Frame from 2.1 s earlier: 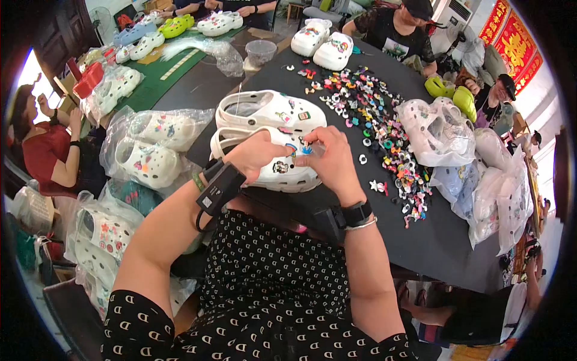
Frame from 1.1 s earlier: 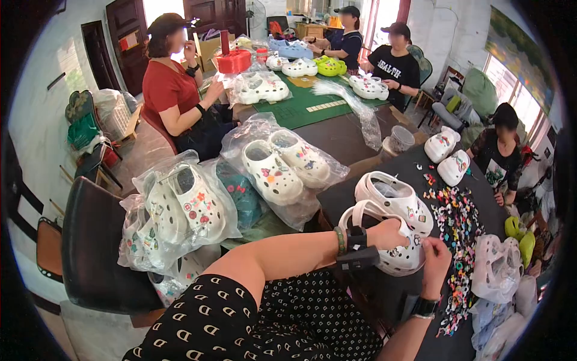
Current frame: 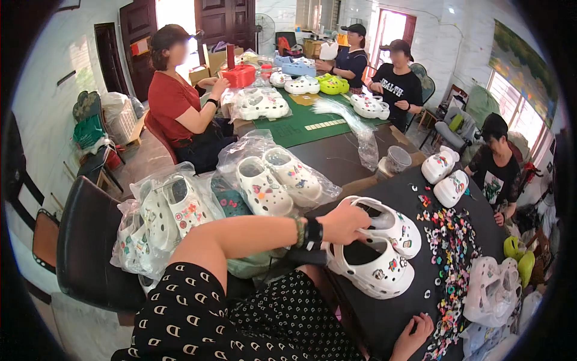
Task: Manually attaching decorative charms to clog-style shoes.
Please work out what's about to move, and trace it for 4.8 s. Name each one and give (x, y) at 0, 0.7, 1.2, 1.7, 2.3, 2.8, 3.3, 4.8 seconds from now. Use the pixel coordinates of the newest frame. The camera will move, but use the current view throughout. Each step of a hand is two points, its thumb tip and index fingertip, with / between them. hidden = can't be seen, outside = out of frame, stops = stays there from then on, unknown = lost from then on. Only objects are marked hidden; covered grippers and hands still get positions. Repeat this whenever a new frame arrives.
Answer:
pair of white clogs with cartoon charms: (377, 245) (322, 121) (334, 130) stops
pair of cream clogs with colorful charms: (278, 181) (278, 181) (278, 181) (279, 183) (397, 173) (392, 258) (387, 257) (388, 256)
clear plastic bag: (276, 180) (276, 180) (276, 180) (281, 182) (410, 178) (394, 252) (385, 253) (384, 249)
left hand: (361, 240)/(360, 230) (307, 115)/(299, 114) (280, 140)/(270, 124) (272, 132)/(261, 136) (377, 75)/(381, 81) (356, 181)/(360, 176) (341, 199)/(347, 210) (360, 246)/(386, 229)

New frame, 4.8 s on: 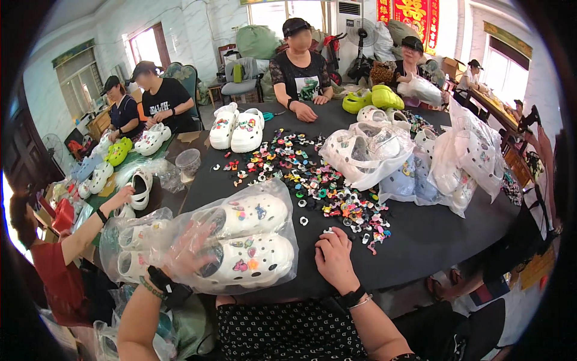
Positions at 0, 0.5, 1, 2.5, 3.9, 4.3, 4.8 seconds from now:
pair of cream clogs with colorful charms: (242, 238) (241, 239) (251, 259) (262, 277) (233, 244) stops
clear plastic bag: (230, 239) (231, 239) (234, 255) (281, 275) (277, 282) (307, 295) (302, 341)
left hand: (211, 258)/(212, 228) (212, 251)/(213, 239) (210, 282)/(215, 269) (205, 296)/(214, 280) (277, 298)/(280, 268) (282, 314)/(289, 304) (279, 356)/(286, 355)
right hand: (320, 251)/(320, 246) (318, 252)/(317, 246) (298, 271)/(299, 254) (360, 266)/(372, 243) (332, 342)/(321, 335) (336, 329)/(313, 321) (318, 351)/(277, 298)

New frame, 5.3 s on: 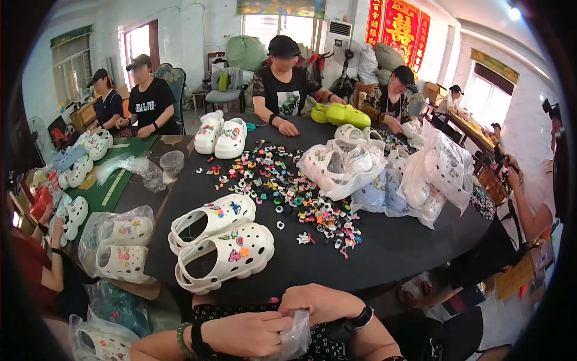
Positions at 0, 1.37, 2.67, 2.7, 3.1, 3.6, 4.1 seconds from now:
clear plastic bag: (292, 336) (287, 311) (279, 284) (278, 285) (223, 253) (194, 219) (194, 222)
left hand: (271, 351)/(271, 344) (280, 324)/(272, 288) (284, 322)/(249, 260) (278, 315)/(245, 257) (210, 266)/(193, 231) (188, 228)/(191, 219) (195, 232)/(195, 222)
right hand: (295, 327)/(282, 316) (295, 316)/(281, 289) (287, 297)/(305, 274) (286, 298)/(305, 276) (283, 295)/(286, 259) (284, 280)/(278, 276) (270, 274)/(267, 270)

